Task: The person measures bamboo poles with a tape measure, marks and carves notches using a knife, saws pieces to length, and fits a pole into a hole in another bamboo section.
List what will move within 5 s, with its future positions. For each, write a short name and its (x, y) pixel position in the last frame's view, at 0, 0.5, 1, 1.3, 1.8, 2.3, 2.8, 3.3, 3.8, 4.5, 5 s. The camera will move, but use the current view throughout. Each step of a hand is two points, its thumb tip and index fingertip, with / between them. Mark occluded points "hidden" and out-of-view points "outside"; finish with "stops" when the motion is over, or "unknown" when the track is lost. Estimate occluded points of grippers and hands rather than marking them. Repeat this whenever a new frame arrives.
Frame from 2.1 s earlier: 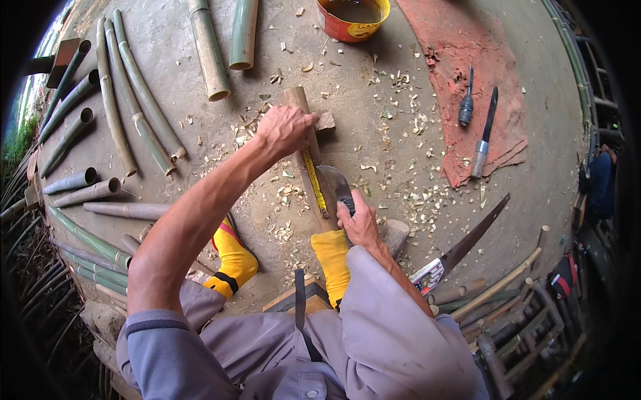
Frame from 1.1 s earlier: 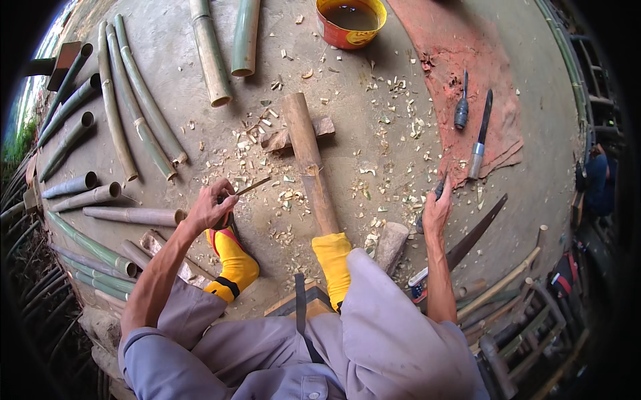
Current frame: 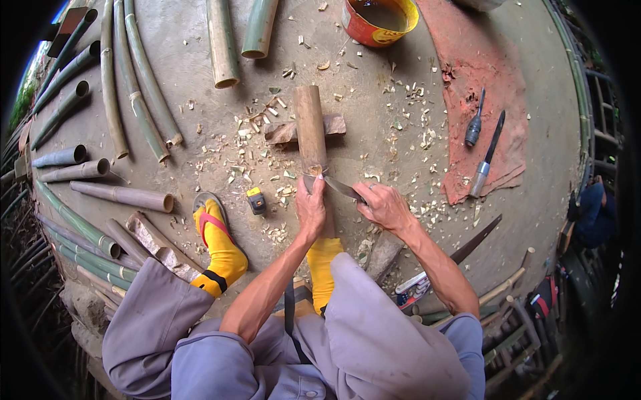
curved knife with black wrapped handle: (356, 195) (352, 195) (354, 191) (403, 193) (452, 177) (448, 191) stops
thick brown notched bamboo section: (314, 170) (314, 169) (314, 169) (315, 167) (315, 165) (315, 165) (323, 153) (316, 155) (315, 156) (307, 162) (307, 162)
long green and tan bamboo pole: (131, 85) (131, 85) (131, 85) (131, 85) (131, 85) (131, 85) (131, 85) (131, 85) (132, 77) (222, 150) (215, 146)
left hand: (318, 176)/(317, 180) (318, 177)/(313, 181) (318, 177)/(313, 181) (320, 173)/(313, 176) (299, 196)/(288, 174) (269, 158)/(265, 126) (291, 126)/(296, 117) (268, 145)/(259, 122) (175, 142)/(176, 145) (300, 234)/(301, 225) (291, 209)/(299, 206)
right hand: (360, 202)/(360, 190) (358, 205)/(354, 188) (360, 199)/(361, 187) (406, 201)/(406, 189) (443, 186)/(461, 171) (407, 179)/(426, 168) (316, 202)/(339, 190) (313, 205)/(336, 191) (313, 207)/(335, 189) (315, 240)/(324, 210) (316, 247)/(324, 223)

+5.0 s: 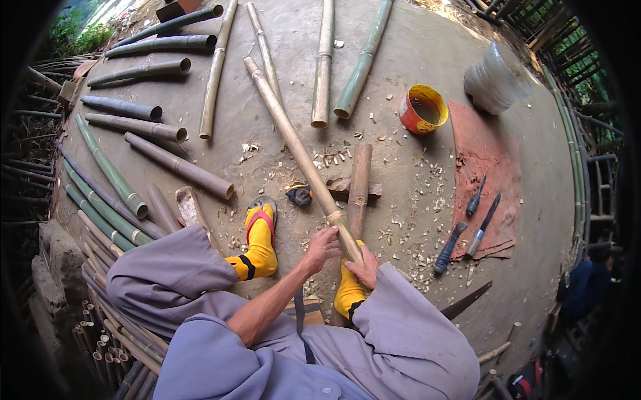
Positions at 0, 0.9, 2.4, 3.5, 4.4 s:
long green and tan bamboo pole: (302, 160) (301, 156) (236, 106) (304, 159) (364, 81)
long pale tan bamboo pole: (216, 66) (216, 66) (221, 75) (279, 97) (279, 97)
left hand: (336, 228)/(340, 230) (348, 228)/(348, 230) (227, 135)/(224, 141) (322, 168)/(325, 167) (458, 126)/(438, 106)
right hand: (345, 264)/(353, 251) (348, 270)/(353, 255) (356, 264)/(361, 253) (391, 301)/(403, 288) (389, 212)/(394, 197)

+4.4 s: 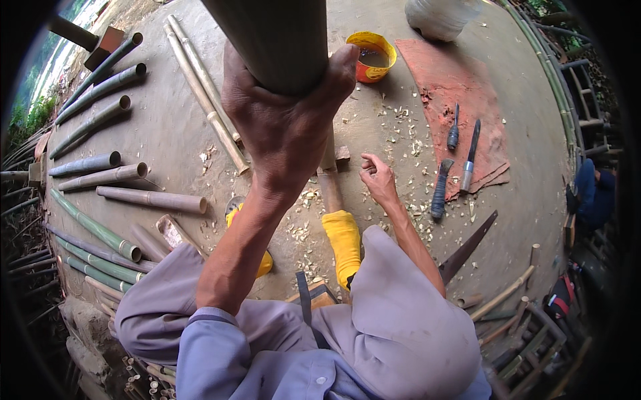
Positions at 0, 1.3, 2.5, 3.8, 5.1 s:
thick brown notched bamboo section: (330, 182) (340, 223) (336, 220) (335, 220) (324, 184)
long green and tan bamboo pole: (285, 50) (323, 121) (316, 101) (327, 124) (194, 176)
left hand: (371, 58)/(339, 45) (354, 73)/(307, 63) (363, 79)/(331, 69) (371, 80)/(342, 71) (191, 147)/(188, 154)
right hand: (362, 172)/(363, 155) (365, 265)/(367, 258) (340, 284)/(354, 268) (339, 285)/(354, 269) (339, 268)/(348, 237)

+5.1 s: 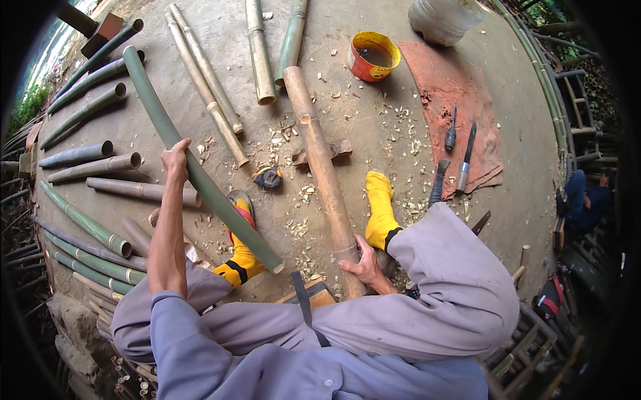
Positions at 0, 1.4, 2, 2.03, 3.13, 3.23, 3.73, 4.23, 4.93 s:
yellow and black tape measure: (267, 179) (267, 179) (267, 179) (267, 179) (364, 216) (368, 219) (342, 206) (342, 208) (337, 213)
thick brown notched bamboo section: (324, 180) (336, 153) (331, 199) (328, 199) (328, 174) stops
long green and tan bamboo pole: (190, 168) (220, 148) stops
left hand: (189, 138)/(186, 145) (362, 168)/(336, 150) (316, 199)/(303, 179) (306, 194)/(295, 173) (365, 219)/(368, 196) (375, 231)/(374, 205) (342, 198)/(346, 201) (337, 193)/(344, 204) (334, 194)/(340, 205)
right hand: (341, 264)/(348, 234) (328, 234)/(352, 208) (335, 262)/(348, 246) (335, 262)/(348, 246) (398, 221)/(399, 205) (384, 225)/(384, 208) (353, 157)/(352, 153) (331, 111)/(331, 107) (432, 197)/(444, 186)

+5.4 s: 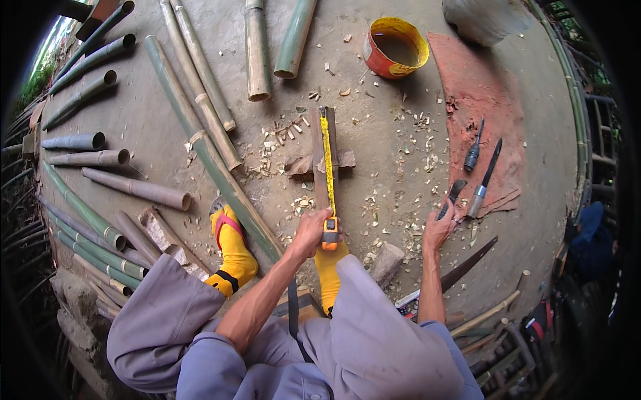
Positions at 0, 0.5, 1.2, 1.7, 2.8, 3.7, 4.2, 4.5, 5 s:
yellow and black tape measure: (330, 232) (335, 233) (300, 207) (298, 215) (270, 227) (316, 262) (317, 229) (317, 185) (320, 184)
left hand: (330, 209)/(336, 220) (332, 209)/(341, 215) (290, 177)/(302, 179) (289, 190)/(299, 192) (287, 214)/(281, 218) (319, 261)/(314, 260) (320, 232)/(319, 219) (321, 189)/(328, 164) (324, 187)/(330, 166)
right hand: (434, 211)/(448, 199) (365, 164)/(368, 151) (333, 213)/(339, 206) (332, 177)/(334, 170) (323, 235)/(341, 205) (346, 242)/(346, 231) (334, 238)/(340, 223) (333, 239)/(339, 235) (334, 239)/(338, 238)

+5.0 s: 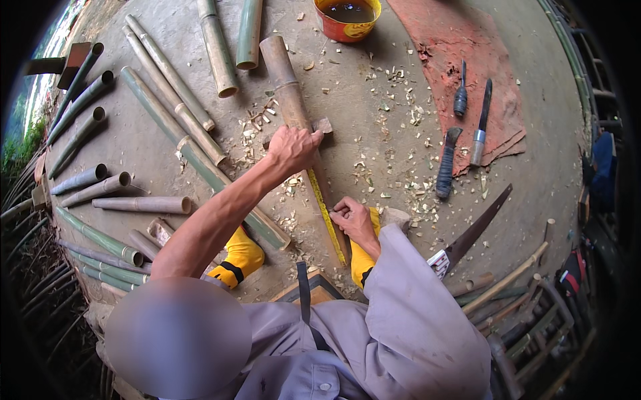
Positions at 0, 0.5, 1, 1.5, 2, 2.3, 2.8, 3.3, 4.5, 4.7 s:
yellow and black tape measure: (303, 160) (293, 172) (239, 217) (331, 205) stops
left hand: (309, 162)/(310, 140) (296, 176)/(291, 162) (251, 196)/(254, 204) (323, 181)/(332, 188) (322, 177)/(329, 185) stops
right hand: (332, 213)/(337, 212) (335, 213)/(339, 210) (373, 153)/(369, 145) (311, 98)/(314, 104) (306, 101)/(310, 103) (305, 101)/(309, 103) (305, 102)/(310, 104) (304, 100)/(308, 103) (299, 94)/(304, 97) (300, 91)/(305, 94)

